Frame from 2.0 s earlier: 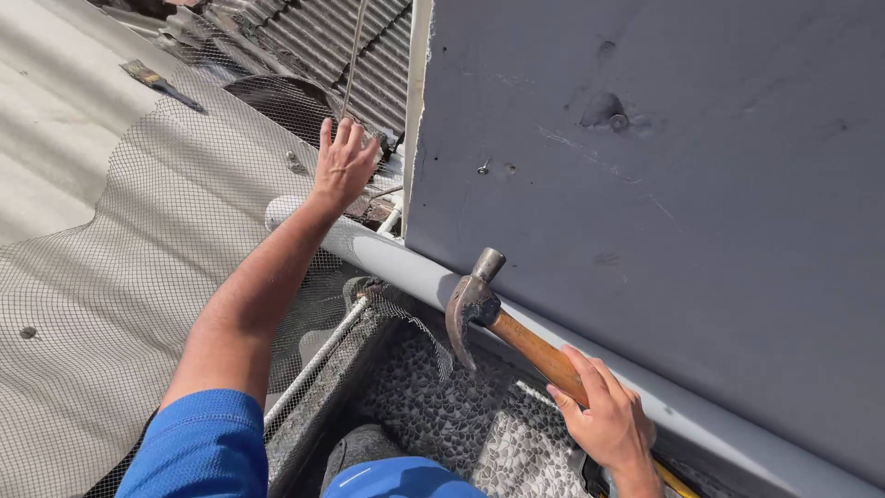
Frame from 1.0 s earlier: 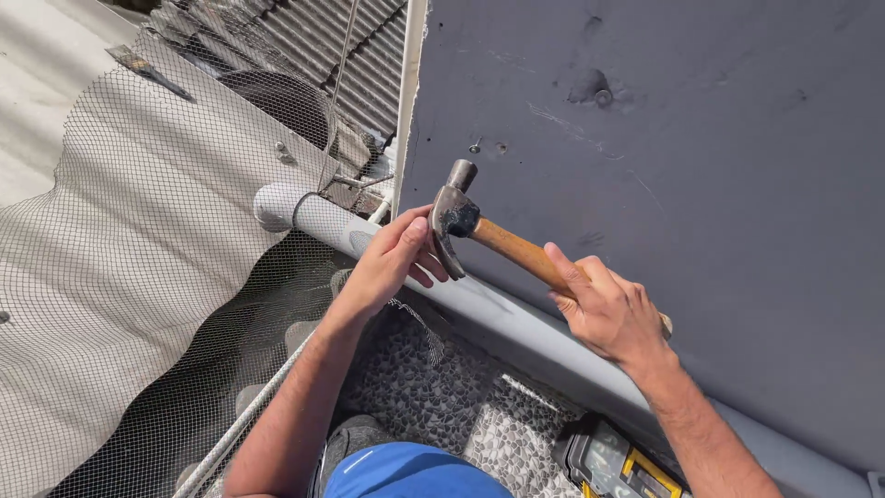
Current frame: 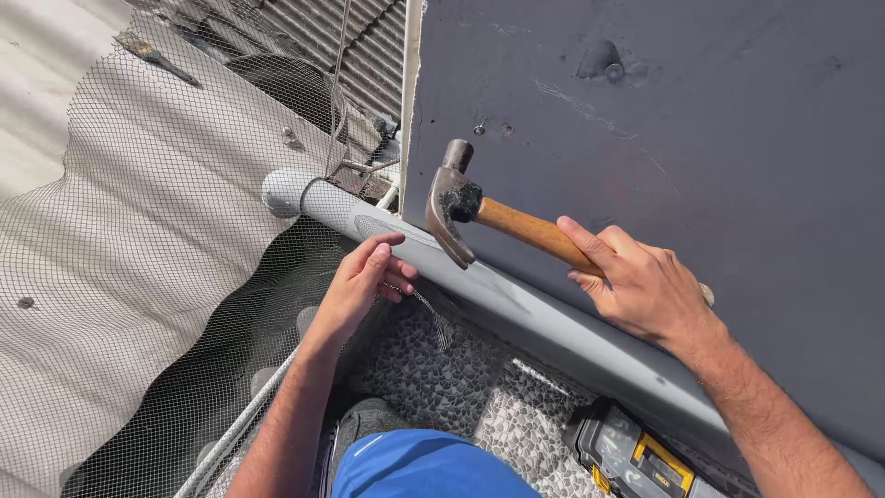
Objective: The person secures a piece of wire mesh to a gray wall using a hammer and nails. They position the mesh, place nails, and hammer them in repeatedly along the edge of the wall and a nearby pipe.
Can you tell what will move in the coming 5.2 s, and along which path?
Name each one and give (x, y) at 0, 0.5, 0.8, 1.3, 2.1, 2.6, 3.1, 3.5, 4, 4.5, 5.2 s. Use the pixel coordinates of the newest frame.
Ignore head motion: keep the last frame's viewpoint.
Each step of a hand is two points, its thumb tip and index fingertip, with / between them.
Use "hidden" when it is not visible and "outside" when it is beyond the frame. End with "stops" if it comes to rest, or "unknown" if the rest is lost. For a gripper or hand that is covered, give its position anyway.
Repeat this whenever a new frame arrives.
claw hammer with wooden handle: (532, 231) (533, 223) (543, 214) (531, 239) (549, 213) (538, 225) (540, 219) (538, 226) (529, 245) (529, 249) (548, 206)
left hand: (384, 245)/(404, 237) (374, 248)/(396, 241) (381, 248)/(404, 243) (389, 238)/(417, 233) (383, 247)/(411, 243) (373, 251)/(401, 248) (367, 258)/(396, 254) (374, 258)/(400, 256) (372, 259)/(400, 257) (372, 263)/(399, 259) (364, 267)/(393, 263)
right hand: (576, 274)/(563, 219) (578, 269)/(564, 214) (588, 265)/(578, 207) (582, 276)/(559, 224) (590, 252)/(572, 198) (584, 267)/(563, 211) (584, 260)/(566, 208) (587, 264)/(564, 213) (580, 273)/(550, 228) (579, 284)/(550, 235) (587, 251)/(575, 191)

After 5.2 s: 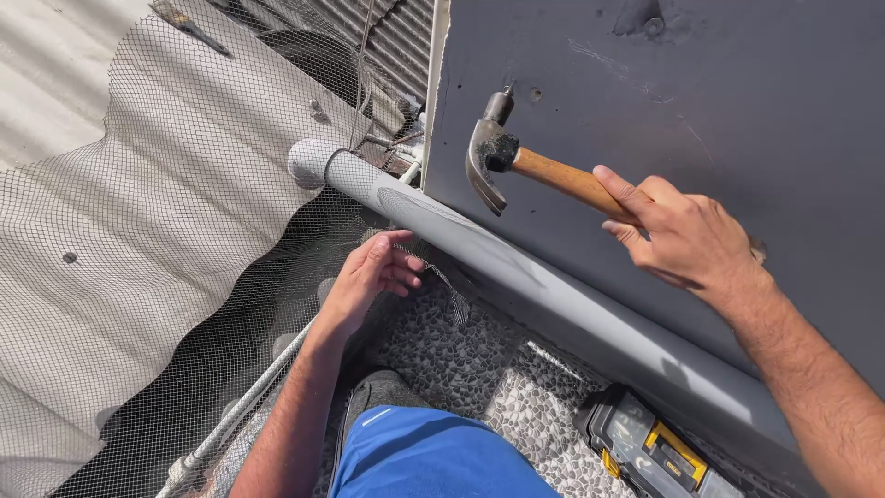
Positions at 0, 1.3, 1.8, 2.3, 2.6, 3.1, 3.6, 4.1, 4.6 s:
claw hammer with wooden handle: (574, 183) (548, 240) (547, 241) (547, 240) (567, 198) (562, 202) (544, 245) stops
left hand: (385, 238)/(414, 236) (389, 245)/(416, 244) (385, 247)/(412, 246) (385, 249)/(413, 248) (381, 248)/(409, 247) (382, 248)/(409, 246) (385, 249)/(412, 249) (379, 253)/(406, 253) (370, 258)/(396, 257)
right hand: (612, 230)/(602, 168) (594, 272)/(565, 223) (598, 271)/(568, 223) (595, 269)/(564, 222) (610, 242)/(585, 180) (604, 249)/(583, 185) (587, 275)/(554, 229) stops

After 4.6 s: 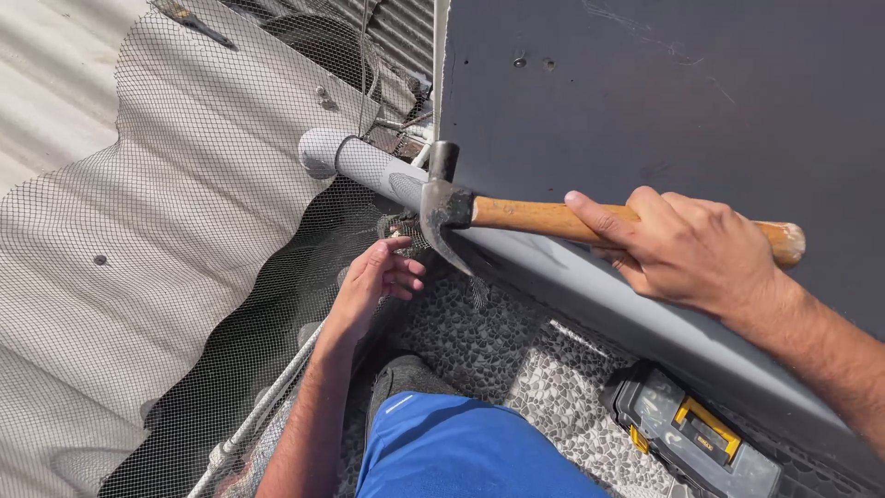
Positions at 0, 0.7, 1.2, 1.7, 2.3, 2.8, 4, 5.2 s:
claw hammer with wooden handle: (560, 219) (574, 234) (579, 275) (535, 306) (517, 253) (508, 244) (490, 142) (431, 250)
small metal nail: (519, 62) (519, 62) (519, 62) (519, 62) (519, 62) (519, 62) (519, 62) (494, 102)
left hand: (384, 244)/(411, 242) (414, 229)/(431, 223) (509, 82)/(513, 49) (524, 59)/(509, 65) (491, 128)/(486, 104) (516, 64)/(517, 58) (472, 158)/(489, 70) (487, 172)/(475, 137)
right hand: (615, 252)/(574, 199) (627, 255)/(592, 213) (607, 323)/(615, 271) (537, 342)/(549, 301) (519, 259)/(507, 224) (508, 248)/(492, 219) (524, 105)/(500, 101) (413, 279)/(428, 211)

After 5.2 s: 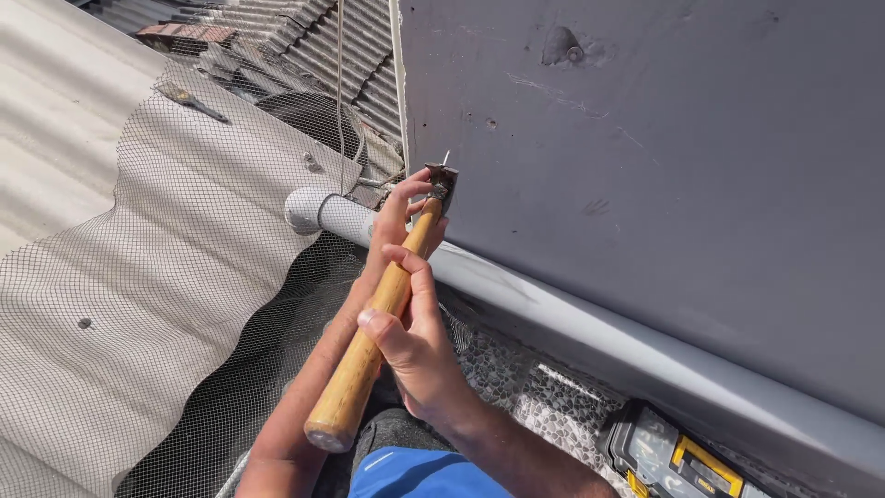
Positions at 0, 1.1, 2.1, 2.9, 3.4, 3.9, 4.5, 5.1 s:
claw hammer with wooden handle: (391, 290) (484, 376) (498, 402) (628, 448) (674, 487) (665, 471) (663, 463) (663, 463)
small metal nail: (445, 159) (472, 282) hidden (526, 394) (576, 435) (586, 418) (554, 374) (521, 331)
left hand: (444, 219)/(430, 189) (468, 286)/(473, 272) (468, 325)/(477, 333) (553, 381)/(553, 390) (621, 427)/(622, 436) (624, 400)/(632, 412) (567, 347)/(575, 356) (528, 319)/(528, 311)
right hand: (368, 315)/(384, 254) (495, 384)/(478, 344) (491, 444)/(481, 400) (621, 460)/(649, 436) (663, 468)/(696, 484) (645, 456)/(657, 457) (564, 372)/(572, 365) (535, 329)/(539, 328)

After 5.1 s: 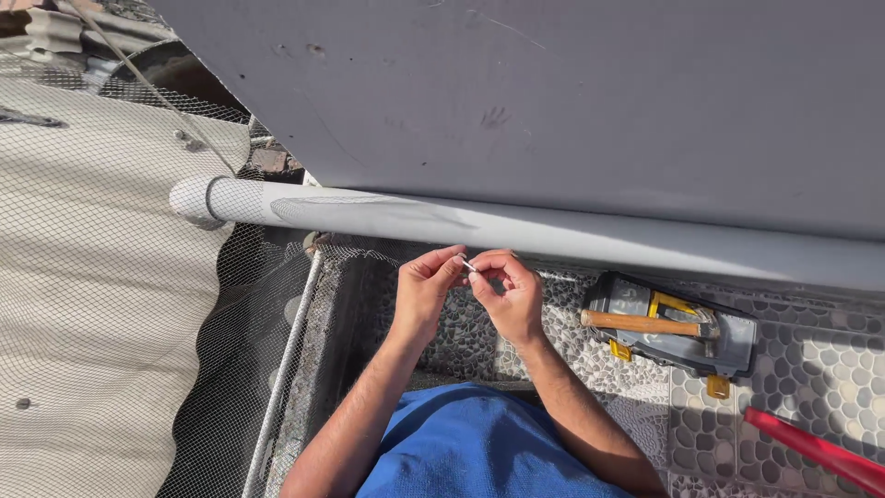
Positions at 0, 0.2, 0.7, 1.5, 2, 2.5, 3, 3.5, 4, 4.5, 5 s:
small metal nail: (467, 264) (460, 263) (416, 263) (381, 239) (385, 235) (317, 220) (279, 224) (248, 235) (340, 194) (424, 157) (437, 214)
wire mesh sheet: (131, 284) (131, 284) (131, 284) (131, 284) (77, 318) (39, 369) (36, 416) (74, 421) (53, 397) (7, 392) (2, 357)
left hand: (464, 258)/(463, 248) (457, 261)/(456, 247) (406, 270)/(412, 262) outside outside outside outside outside outside (128, 41)/(127, 65) (152, 11)/(190, 34)
right hand: (469, 272)/(474, 270) (464, 272)/(468, 271) (422, 268)/(422, 251) (382, 252)/(384, 245) (387, 247)/(389, 242) (322, 237)/(321, 235) (288, 227)/(282, 237) (250, 225)/(253, 234) (214, 238)/(212, 232) (424, 165)/(426, 165) (431, 229)/(441, 223)

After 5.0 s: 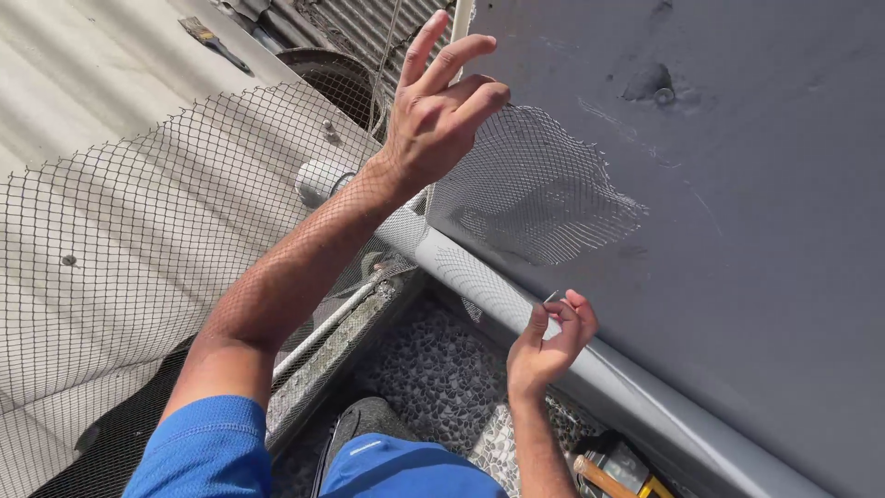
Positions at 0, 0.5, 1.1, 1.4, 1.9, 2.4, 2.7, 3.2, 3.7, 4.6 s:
small metal nail: (550, 297) hidden hidden hidden hidden hidden hidden hidden (463, 194) hidden
wire mesh sheet: (228, 228) (248, 220) (251, 250) (246, 264) (175, 318) outside (63, 369) (258, 285) (265, 270) (284, 261)
left hand: (492, 74)/(498, 96) (476, 56)/(488, 72) (411, 274)/(394, 261) (226, 305)/(136, 292) (123, 241)/(16, 227) (147, 240)/(74, 297) (153, 199)/(93, 273) (181, 201)/(101, 298) (166, 178)/(91, 264) (157, 190)/(90, 273)
right hand: (543, 307)/(547, 306) (513, 158)/(506, 164) (500, 144)/(501, 148) stops

